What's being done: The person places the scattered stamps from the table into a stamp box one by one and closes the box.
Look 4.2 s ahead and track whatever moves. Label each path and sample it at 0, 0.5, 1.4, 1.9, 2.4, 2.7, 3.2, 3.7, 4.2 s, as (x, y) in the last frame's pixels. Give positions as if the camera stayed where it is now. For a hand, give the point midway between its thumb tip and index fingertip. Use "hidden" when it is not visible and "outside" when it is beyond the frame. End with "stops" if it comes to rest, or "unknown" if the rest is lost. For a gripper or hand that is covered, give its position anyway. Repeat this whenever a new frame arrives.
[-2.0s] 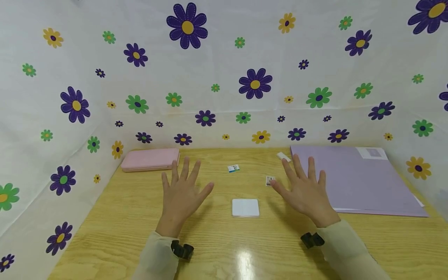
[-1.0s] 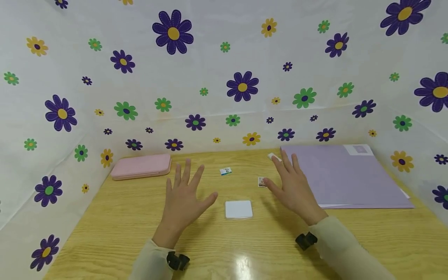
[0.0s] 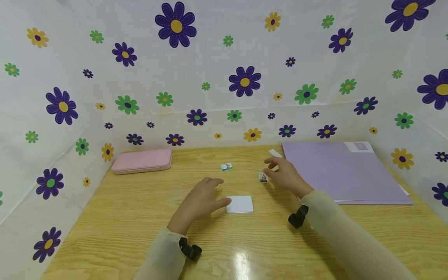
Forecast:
stamp with brown picture: (262, 178) (262, 178) (262, 177) (262, 177) (263, 179) (263, 178) (257, 177) (246, 179) (237, 185)
left hand: (228, 189) (231, 199) (230, 204) stops
right hand: (264, 165) (264, 170) (265, 174) (265, 174) (266, 174) (267, 172) (262, 172) (251, 174) (241, 179)

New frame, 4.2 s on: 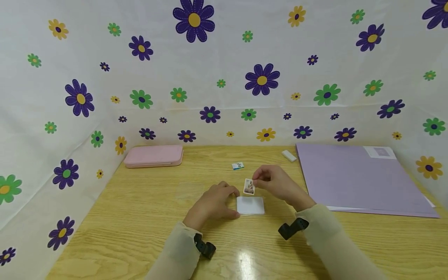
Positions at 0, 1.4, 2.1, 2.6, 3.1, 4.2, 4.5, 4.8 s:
stamp with brown picture: (249, 187) (242, 202) stops
right hand: (254, 180) (246, 196) (246, 197) (246, 197) (245, 198) (247, 189) (247, 181) (243, 172)

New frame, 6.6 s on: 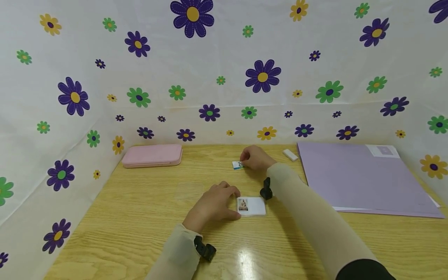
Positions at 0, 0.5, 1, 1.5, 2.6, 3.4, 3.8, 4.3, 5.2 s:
white stamp with blue-green stripe: (238, 165) (238, 163) (243, 163) (250, 178) (256, 203) stops
right hand: (243, 162) (243, 159) (247, 160) (254, 175) (260, 198) (261, 199) (260, 199) (260, 199) (257, 189)

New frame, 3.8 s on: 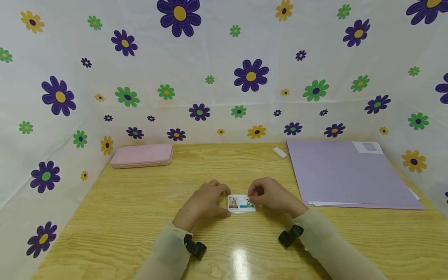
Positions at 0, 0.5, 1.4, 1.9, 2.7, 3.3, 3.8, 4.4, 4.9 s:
clear plastic box lid: (179, 191) (179, 191) (179, 191) (179, 191) (179, 191) (179, 191) (179, 190) (180, 191) (190, 185)
left hand: (232, 203) (232, 202) (228, 197) (215, 194) (181, 187) (176, 186) (175, 187) (177, 188) (184, 185)
right hand: (250, 197) (250, 197) (247, 186) (231, 181) (199, 185) (192, 186) (192, 190) (193, 187) (202, 183)

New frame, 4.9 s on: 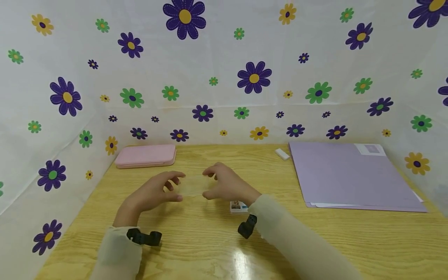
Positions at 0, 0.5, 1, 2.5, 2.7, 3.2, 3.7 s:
clear plastic box lid: (193, 185) (206, 184) (227, 186) (245, 202) (245, 203) (245, 204) hidden
left hand: (187, 185) (199, 182) (219, 186) (236, 201) stops
right hand: (205, 183) (219, 183) (238, 185) (254, 201) stops

